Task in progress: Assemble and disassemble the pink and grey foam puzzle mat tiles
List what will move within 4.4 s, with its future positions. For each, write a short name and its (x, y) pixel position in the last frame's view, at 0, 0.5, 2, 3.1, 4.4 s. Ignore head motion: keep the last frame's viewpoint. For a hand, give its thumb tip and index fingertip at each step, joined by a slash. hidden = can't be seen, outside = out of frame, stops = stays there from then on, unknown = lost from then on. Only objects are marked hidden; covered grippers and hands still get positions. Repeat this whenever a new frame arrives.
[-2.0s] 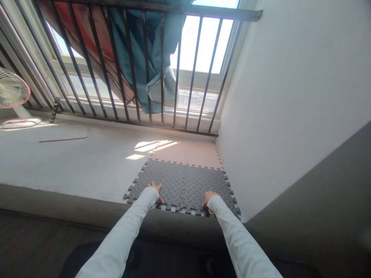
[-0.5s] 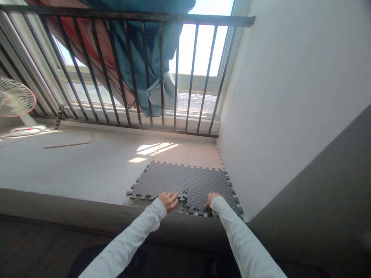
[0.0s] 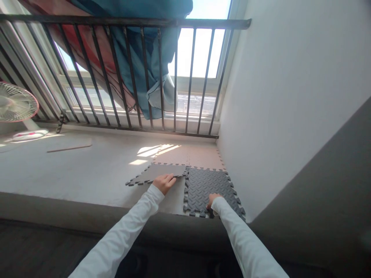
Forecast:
grey foam puzzle tile: (159, 175) (160, 174) (163, 182) hidden (122, 174)
left hand: (170, 181)/(176, 181) (165, 183)/(171, 183) (165, 205)/(173, 202) unknown
right hand: (208, 209)/(209, 200) (208, 210)/(209, 201) (190, 168)/(187, 166) (212, 187)/(207, 178) (196, 182)/(196, 169)

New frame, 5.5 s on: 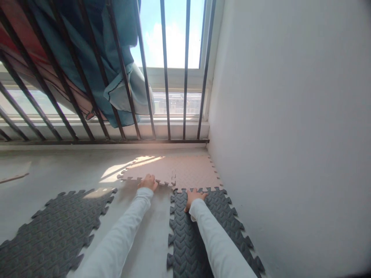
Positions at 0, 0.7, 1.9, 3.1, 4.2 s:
pink foam puzzle tile: (151, 170) (97, 163) (57, 232) (54, 233) (54, 233)
left hand: (154, 182)/(154, 182) (66, 154)/(56, 159) outside (153, 207)/(157, 200) (177, 175)/(180, 174)
right hand: (184, 216)/(187, 190) (186, 214)/(188, 190) (215, 238)/(217, 222) (204, 253)/(211, 214) (203, 259)/(209, 213)

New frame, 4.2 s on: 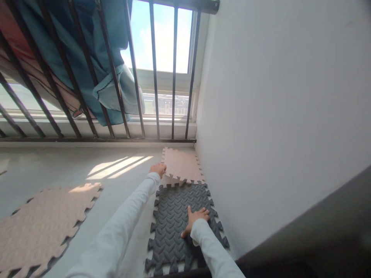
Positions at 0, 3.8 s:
pink foam puzzle tile: (182, 164) (16, 237)
left hand: (163, 171)/(166, 171) (123, 253)/(129, 241)
right hand: (182, 243)/(191, 205) (200, 233)/(204, 219)

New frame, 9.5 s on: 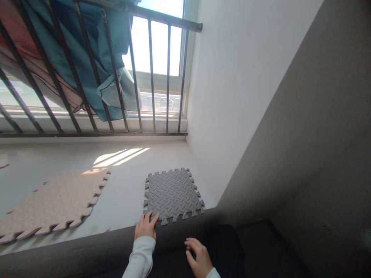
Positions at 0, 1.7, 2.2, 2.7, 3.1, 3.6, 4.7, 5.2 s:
pink foam puzzle tile: (57, 202) (57, 202) (57, 202) (58, 199) (62, 205) (140, 201) (129, 197) (128, 196)
grey foam puzzle tile: (172, 195) (182, 189) (183, 188) (183, 187) (182, 189) (187, 188) (182, 188) (182, 188)
left hand: (148, 230)/(157, 215) (167, 220)/(170, 210) (167, 221)/(170, 209) (85, 208)/(92, 206) (104, 205)/(107, 201) (173, 210)/(172, 197) (157, 212)/(158, 201) unknown
right hand: (188, 251)/(182, 245) (194, 209)/(194, 200) (191, 201)/(194, 191) stops

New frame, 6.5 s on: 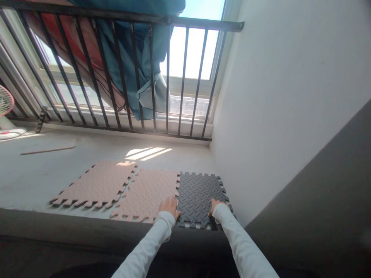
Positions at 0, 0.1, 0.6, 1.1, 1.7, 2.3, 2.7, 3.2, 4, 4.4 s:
pink foam puzzle tile: (97, 184) (97, 184) (97, 184) (97, 184) (97, 184) (97, 184) (97, 184) (98, 183) (115, 173) (193, 176)
pink foam puzzle tile: (148, 194) (149, 194) (150, 194) (150, 193) (152, 191) (155, 190) (155, 190) (152, 193) stops
left hand: (178, 213)/(178, 201) (178, 213)/(178, 201) (180, 203)/(178, 195) (181, 195)/(179, 185) (181, 193)/(180, 185) (184, 187)/(180, 180) (184, 181)/(181, 173) (134, 188)/(135, 183) (133, 178)/(137, 174) (187, 190)/(187, 176)

